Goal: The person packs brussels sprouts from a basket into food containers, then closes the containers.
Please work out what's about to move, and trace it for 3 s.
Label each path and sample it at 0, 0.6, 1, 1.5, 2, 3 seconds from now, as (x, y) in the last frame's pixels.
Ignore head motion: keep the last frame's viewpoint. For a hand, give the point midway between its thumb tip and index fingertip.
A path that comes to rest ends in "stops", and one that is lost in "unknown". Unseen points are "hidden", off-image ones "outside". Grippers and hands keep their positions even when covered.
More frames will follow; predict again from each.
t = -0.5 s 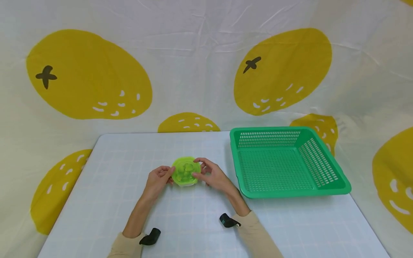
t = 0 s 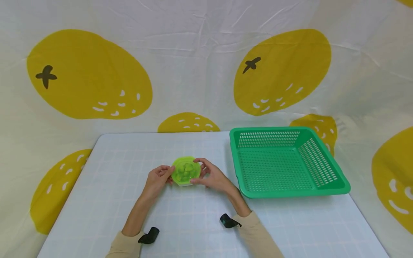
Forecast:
left hand: (172, 170) (172, 169) (172, 170) (171, 168) (170, 169) (158, 166)
right hand: (191, 172) (190, 172) (190, 171) (191, 171) (194, 171) (214, 164)

